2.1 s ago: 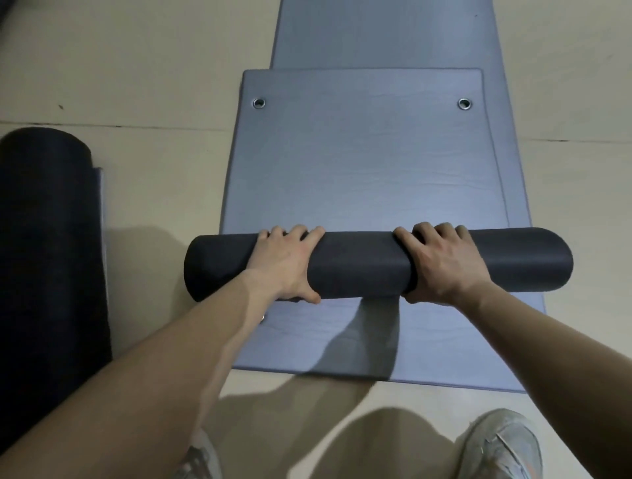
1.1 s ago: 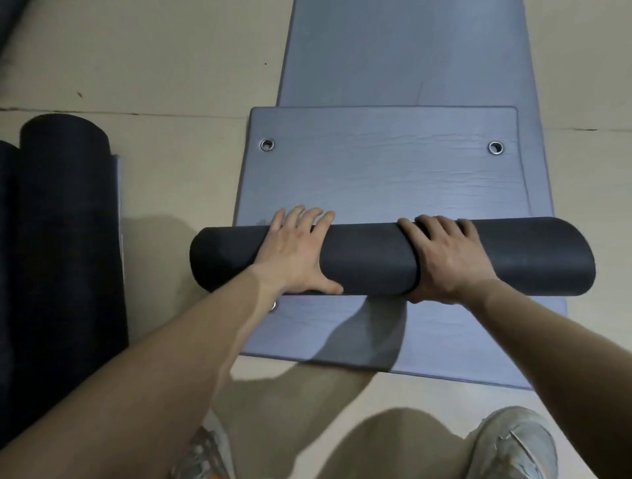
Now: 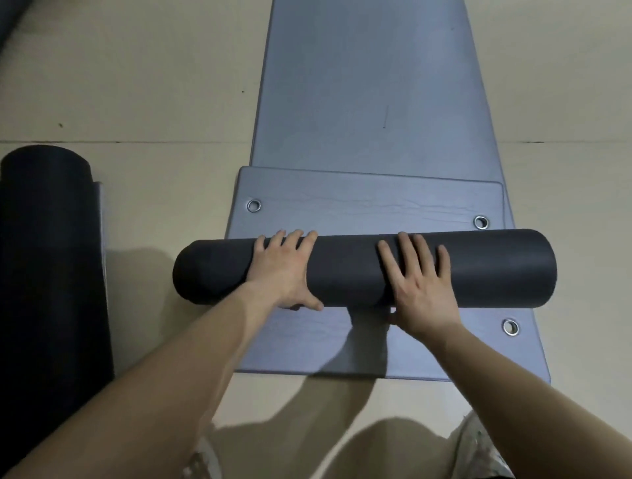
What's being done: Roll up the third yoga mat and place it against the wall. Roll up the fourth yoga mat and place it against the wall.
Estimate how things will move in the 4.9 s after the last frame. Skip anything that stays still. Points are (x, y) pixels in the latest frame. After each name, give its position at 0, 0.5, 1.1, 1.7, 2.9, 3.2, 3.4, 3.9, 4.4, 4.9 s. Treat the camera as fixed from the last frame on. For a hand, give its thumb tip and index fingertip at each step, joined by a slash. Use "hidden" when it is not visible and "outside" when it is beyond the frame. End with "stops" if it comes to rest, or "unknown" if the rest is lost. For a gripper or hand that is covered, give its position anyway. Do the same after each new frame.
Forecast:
black and grey-blue yoga mat: (360, 269) (361, 312) (367, 267) (267, 283) (100, 277) (128, 253) stops
black and grey-blue yoga mat with Avocado Gym logo: (373, 94) (373, 94) (373, 94) (373, 94) (373, 94) (373, 94) (373, 94) (392, 154) (379, 168) (378, 181)
left hand: (326, 305)/(313, 229) (322, 349)/(310, 277) (314, 283)/(318, 223) (229, 273)/(186, 258) (174, 281)/(168, 260) (331, 373)/(333, 326) (338, 391)/(348, 335) (343, 336)/(337, 327) (340, 285)/(331, 267) (334, 311)/(320, 288)
right hand: (392, 325)/(388, 248) (388, 351)/(382, 279) (398, 316)/(386, 232) (263, 316)/(290, 266) (227, 291)/(245, 270) (405, 354)/(405, 328) (429, 387)/(419, 341) (432, 344)/(426, 340) (419, 277)/(424, 271) (407, 310)/(412, 292)

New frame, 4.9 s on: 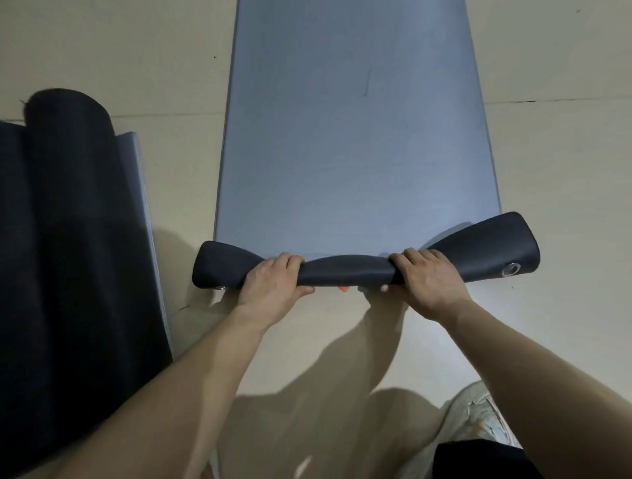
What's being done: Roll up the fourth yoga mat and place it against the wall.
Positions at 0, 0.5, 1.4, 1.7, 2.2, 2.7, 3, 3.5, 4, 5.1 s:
black and grey-blue yoga mat with Avocado Gym logo: (355, 148) (357, 171) (353, 187) (354, 198) (360, 196) (358, 228) (360, 240) (364, 221) (363, 229) (367, 221)
left hand: (314, 284)/(300, 262) (308, 255)/(291, 248) (300, 300)/(299, 260) (306, 293)/(302, 260) (315, 265)/(301, 202) (303, 305)/(310, 254) (305, 307)/(316, 269) (324, 272)/(310, 204) (309, 273)/(307, 219) (321, 275)/(310, 200)
right hand: (388, 280)/(393, 262) (372, 264)/(399, 259) (369, 297)/(370, 262) (378, 335)/(393, 254) (384, 280)/(389, 211) (393, 302)/(382, 248) (390, 331)/(391, 263) (394, 285)/(399, 222) (384, 276)/(386, 222) (376, 261)/(377, 196)

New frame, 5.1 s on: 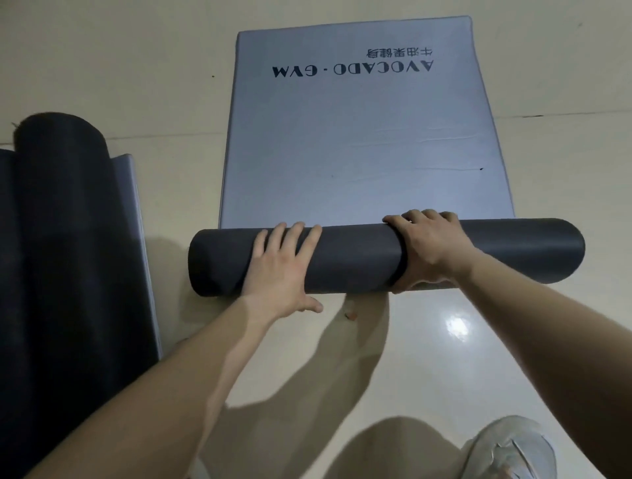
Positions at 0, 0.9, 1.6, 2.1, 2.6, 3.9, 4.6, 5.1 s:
black and grey-blue yoga mat with Avocado Gym logo: (373, 242) (371, 297) (377, 258) (371, 311) (367, 256) (357, 248) (361, 318) (362, 286)
left hand: (328, 306)/(315, 226) (332, 351)/(331, 267) (317, 304)/(323, 229) (323, 373)/(318, 287) (320, 307)/(312, 223) (311, 287)/(303, 201) (309, 358)/(315, 273) (216, 264)/(201, 243)
right hand: (387, 291)/(386, 220) (397, 358)/(391, 268) (411, 303)/(399, 241) (394, 361)/(383, 266) (400, 313)/(397, 217) (383, 295)/(374, 207) (381, 368)/(374, 267) (417, 289)/(446, 244)

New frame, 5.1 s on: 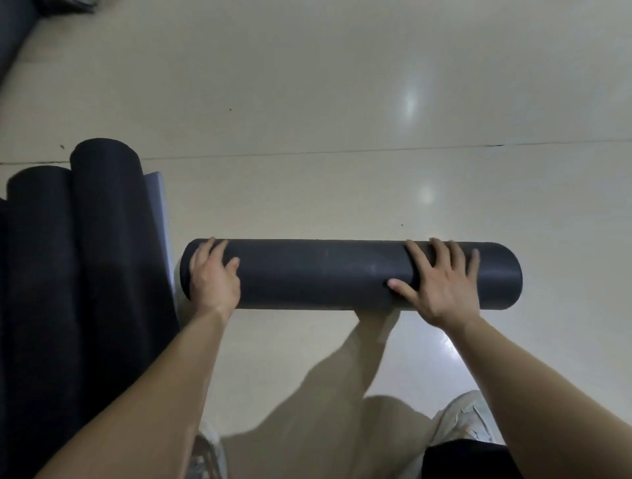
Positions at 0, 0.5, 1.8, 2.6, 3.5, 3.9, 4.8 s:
black and grey-blue yoga mat with Avocado Gym logo: (348, 275) (345, 271) (312, 300) (282, 315) (320, 208) outside outside
left hand: (233, 257)/(221, 241) (239, 248)/(186, 257) (272, 264)/(242, 288) (253, 299)/(242, 304) (332, 89)/(300, 124) unknown
right hand: (389, 275)/(414, 243) (438, 269)/(515, 256) (295, 309)/(306, 272) (255, 316)/(268, 305) (331, 98)/(327, 133) unknown

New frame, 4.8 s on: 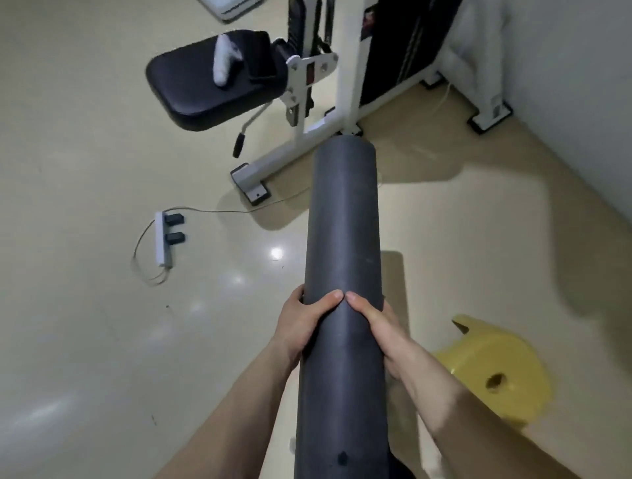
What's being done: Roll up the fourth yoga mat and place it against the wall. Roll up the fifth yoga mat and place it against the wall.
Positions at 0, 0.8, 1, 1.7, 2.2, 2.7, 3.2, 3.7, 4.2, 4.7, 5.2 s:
black and grey-blue yoga mat with Avocado Gym logo: (343, 311) (478, 207) (485, 184) (452, 166) (478, 143) (474, 146) stops
left hand: (344, 294)/(330, 289) (547, 157)/(511, 163) (540, 134)/(507, 137) (479, 135)/(466, 136) (489, 140)/(477, 134) (535, 193)/(529, 183) (534, 417)/(540, 395) outside outside outside outside
right hand: (344, 295)/(351, 288) (541, 161)/(529, 174) (535, 136)/(528, 152) (479, 135)/(481, 151) (512, 152)/(520, 173) (555, 225)/(569, 241) outside outside outside outside outside

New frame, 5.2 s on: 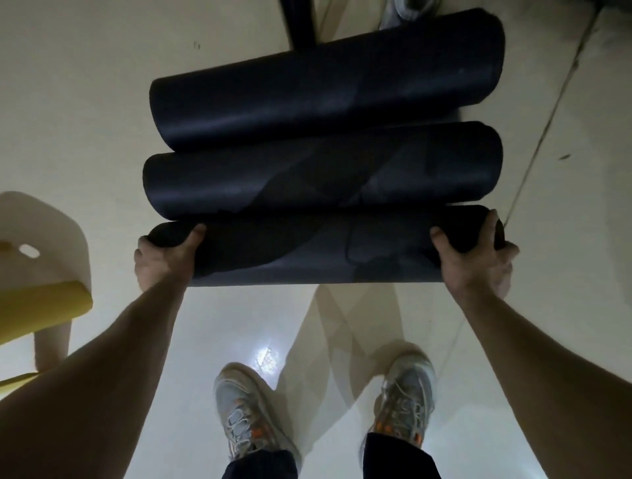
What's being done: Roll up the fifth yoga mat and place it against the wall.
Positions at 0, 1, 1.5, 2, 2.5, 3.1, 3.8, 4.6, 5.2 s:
black and grey-blue yoga mat: (326, 247) (320, 247) (325, 291) (310, 303) (312, 293) (271, 325) outside outside outside
left hand: (202, 223)/(161, 242) (257, 256)/(249, 225) (304, 315)/(279, 273) (285, 323)/(280, 307) (278, 309)/(277, 282) (219, 373)/(224, 325) outside outside outside
right hand: (435, 227)/(498, 213) (381, 260)/(402, 286) (329, 300)/(372, 294) (284, 323)/(327, 311) (290, 318)/(333, 309) (218, 359)/(263, 339) outside outside outside

